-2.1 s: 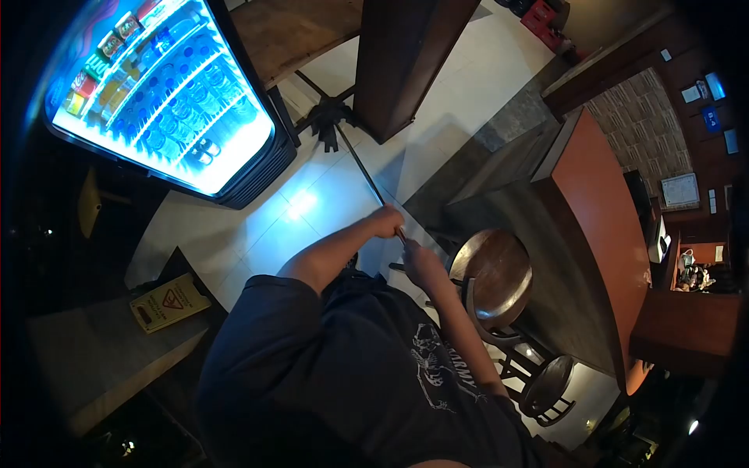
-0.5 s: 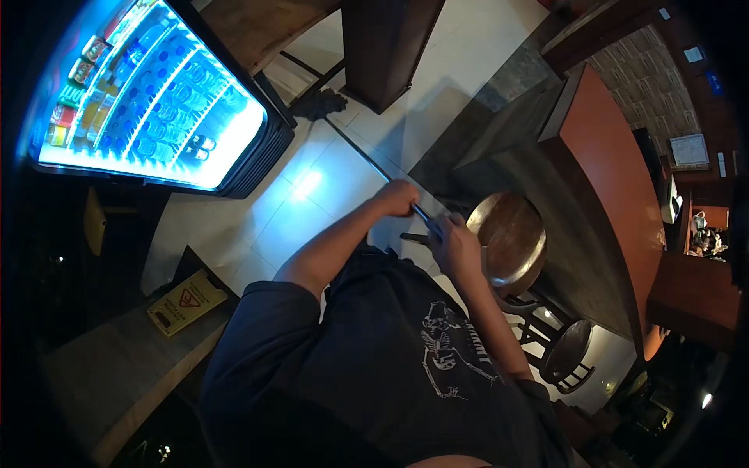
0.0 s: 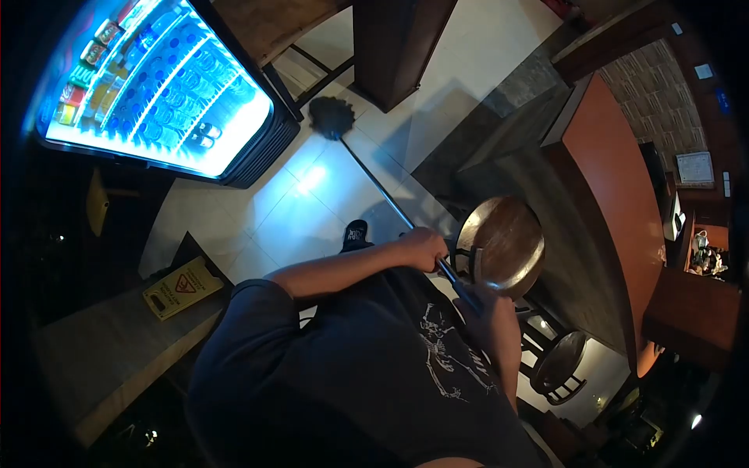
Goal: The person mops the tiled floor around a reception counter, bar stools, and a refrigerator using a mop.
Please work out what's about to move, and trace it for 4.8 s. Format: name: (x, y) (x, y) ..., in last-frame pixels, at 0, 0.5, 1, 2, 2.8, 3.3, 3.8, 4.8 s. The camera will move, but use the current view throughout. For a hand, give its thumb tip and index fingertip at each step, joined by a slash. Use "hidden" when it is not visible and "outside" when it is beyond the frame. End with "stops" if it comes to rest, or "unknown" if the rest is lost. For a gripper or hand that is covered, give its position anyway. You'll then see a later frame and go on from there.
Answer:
string mop with long metal handle: (331, 117) (318, 110) (328, 166) (252, 336) (234, 410) (236, 421) (190, 399) (140, 323)
left hand: (430, 263)/(432, 259) (396, 218)/(396, 214) (428, 267)/(426, 264) (389, 374)/(388, 367) (320, 407)/(314, 411) (325, 422)/(319, 424) (265, 404)/(260, 409) (211, 330)/(208, 330)
right hand: (462, 301)/(468, 290) (422, 246)/(424, 236) (469, 301)/(462, 290) (416, 410)/(414, 398) (335, 463)/(328, 456) outside (260, 458)/(268, 461) (187, 388)/(194, 391)

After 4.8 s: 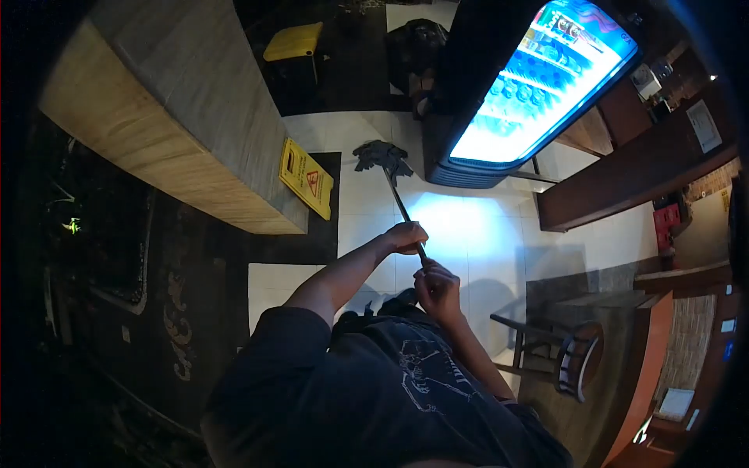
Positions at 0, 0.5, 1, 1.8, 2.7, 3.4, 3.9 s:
string mop with long metal handle: (383, 158) (419, 145) (402, 132) (384, 118) (375, 94) stops
left hand: (419, 248)/(416, 245) (449, 248)/(438, 248) (436, 216)/(428, 218) (422, 218)/(414, 215) (411, 191)/(404, 187) (410, 204)/(404, 201) (417, 193)/(414, 186)
right hand: (419, 274)/(422, 284) (449, 283)/(461, 293) (430, 238)/(439, 248) (413, 233)/(423, 244) (380, 191)/(389, 202) (386, 203)/(399, 215) (420, 194)/(440, 203)

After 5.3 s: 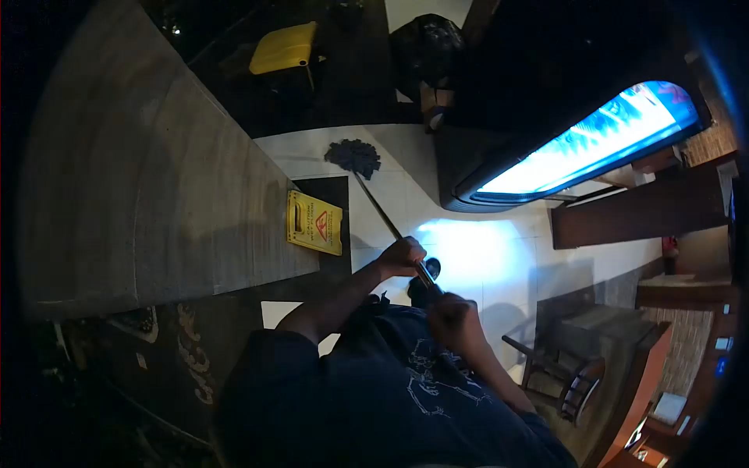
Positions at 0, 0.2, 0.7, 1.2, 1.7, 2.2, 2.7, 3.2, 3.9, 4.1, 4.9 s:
string mop with long metal handle: (352, 157) (365, 133) (428, 105) (398, 96) (378, 100) (333, 88) (322, 86) (299, 87) (283, 74) (273, 75) (304, 66)
left hand: (422, 266)/(413, 261) (419, 219)/(410, 217) (491, 203)/(484, 203) (449, 189)/(449, 184) (461, 192)/(456, 188) (406, 163)/(405, 161) (420, 154)/(416, 153) (374, 145)/(370, 145) (360, 105)/(358, 106) (335, 103)/(329, 106) (429, 122)/(418, 121)
right hand: (433, 309)/(441, 317) (429, 249)/(435, 254) (530, 230)/(537, 236) (486, 208)/(500, 208) (510, 200)/(525, 197) (442, 166)/(456, 164) (457, 145)/(470, 143) (392, 142)/(409, 142) (364, 79)/(387, 79) (336, 90)/(355, 89) (450, 106)/(464, 107)

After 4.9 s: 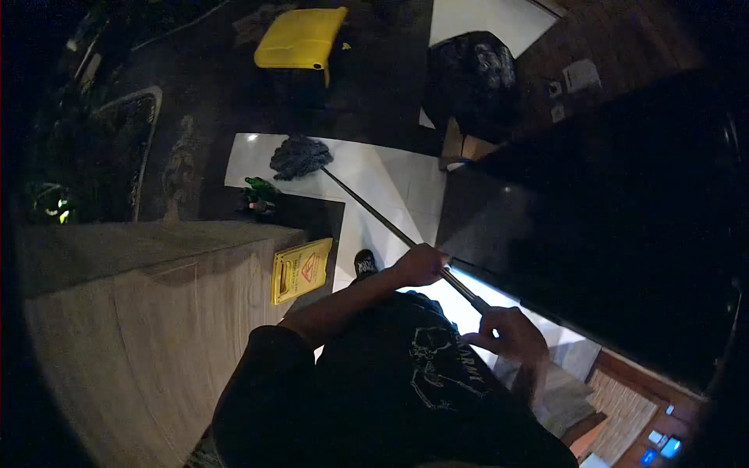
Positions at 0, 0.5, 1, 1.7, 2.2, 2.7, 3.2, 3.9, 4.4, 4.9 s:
string mop with long metal handle: (301, 157) (313, 145) (340, 199) (431, 347) (425, 334) (428, 355) (414, 334) (400, 435) outside outside
left hand: (445, 274)/(434, 269) (409, 242)/(406, 236) (414, 310)/(404, 303) (432, 420)/(430, 416) (422, 381)/(428, 379) (406, 434)/(408, 434) (361, 386)/(380, 376) (361, 447)/(359, 441) outside outside
right hand: (468, 344)/(484, 340) (437, 271)/(450, 259) (437, 358)/(443, 350) (447, 467)/(452, 461) (435, 433)/(440, 424) outside (374, 420)/(382, 412) outside outside outside

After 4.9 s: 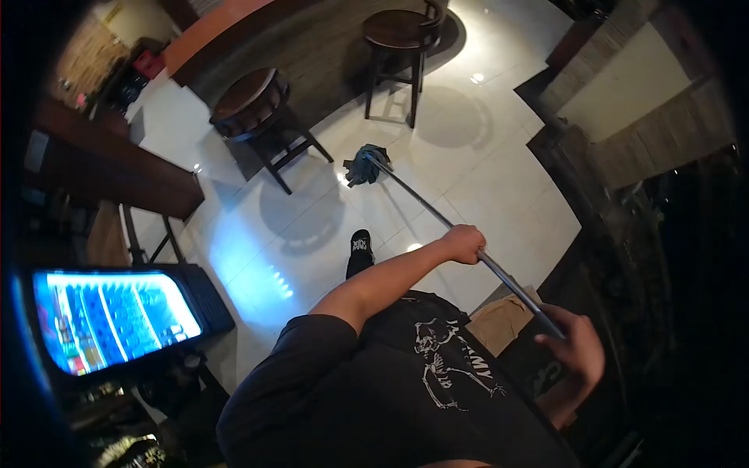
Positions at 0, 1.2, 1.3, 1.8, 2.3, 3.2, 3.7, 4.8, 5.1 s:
string mop with long metal handle: (366, 165) (323, 64) (329, 67) (358, 68) (367, 63) (317, 42) (311, 31) (361, 54) (360, 62)
left hand: (473, 256)/(472, 251) (395, 158)/(378, 158) (401, 161)/(384, 162) (398, 126)/(392, 121) (459, 135)/(443, 142) (394, 97)/(388, 96) (382, 89)/(371, 92) (427, 136)/(421, 132) (404, 136)/(400, 135)
right hand: (541, 342)/(545, 310) (374, 154)/(394, 159) (387, 162)/(405, 167) (398, 132)/(411, 133) (465, 138)/(476, 138) (375, 74)/(393, 76) (356, 69)/(373, 69) (441, 125)/(451, 122) (419, 139)/(426, 135)

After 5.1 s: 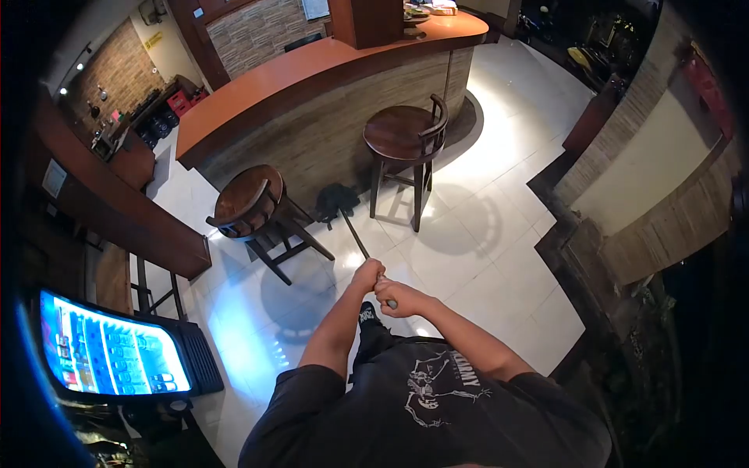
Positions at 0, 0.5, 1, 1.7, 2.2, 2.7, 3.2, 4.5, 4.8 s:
string mop with long metal handle: (337, 201) (352, 218) (348, 216) (336, 201) (331, 209) (320, 202) (315, 203) (316, 229) (320, 219)
left hand: (382, 279)/(378, 278) (418, 310)/(414, 309) (420, 309)/(418, 303) (384, 291)/(382, 289) (389, 302)/(383, 297) (385, 306)/(377, 303) (372, 292)/(366, 291) (401, 320)/(392, 318) (392, 301)/(390, 299)
right hand: (382, 306)/(389, 303) (421, 344)/(433, 340) (426, 340)/(447, 337) (377, 318)/(394, 316) (374, 330)/(393, 328) (367, 350)/(389, 339) (358, 326)/(371, 321) (381, 357)/(404, 360) (382, 322)/(399, 326)

